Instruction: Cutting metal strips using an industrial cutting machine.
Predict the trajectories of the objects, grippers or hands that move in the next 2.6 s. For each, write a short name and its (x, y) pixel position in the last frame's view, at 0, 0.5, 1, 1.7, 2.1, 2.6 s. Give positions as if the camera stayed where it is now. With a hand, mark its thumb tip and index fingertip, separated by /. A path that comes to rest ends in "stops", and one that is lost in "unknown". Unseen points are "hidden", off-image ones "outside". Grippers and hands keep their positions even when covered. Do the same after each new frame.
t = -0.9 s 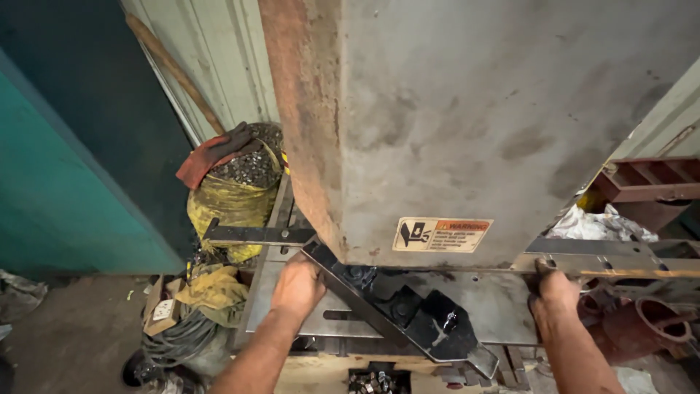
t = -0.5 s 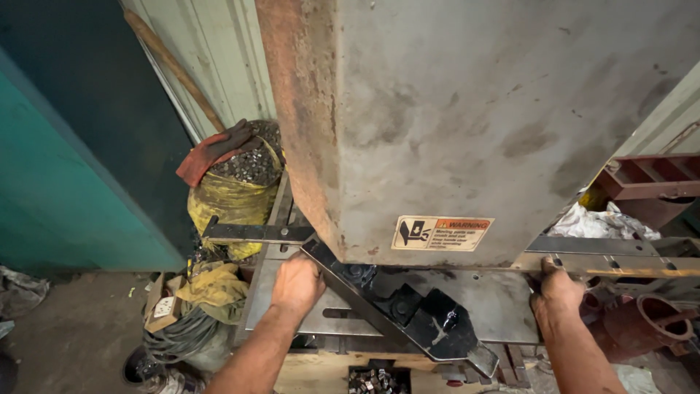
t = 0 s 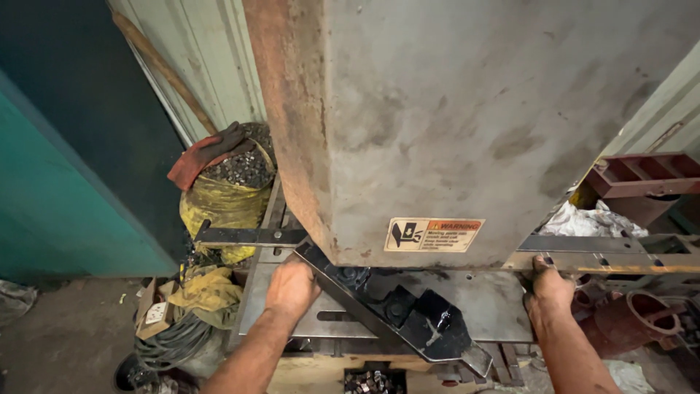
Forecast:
black hinged metal machine guard: (390, 310) (390, 310) (398, 297) (397, 262) stops
right hand: (539, 257)/(550, 250) (513, 289)/(517, 279) (480, 329)/(482, 318) (483, 254)/(490, 241) (483, 254)/(497, 235) (482, 250)/(492, 232)

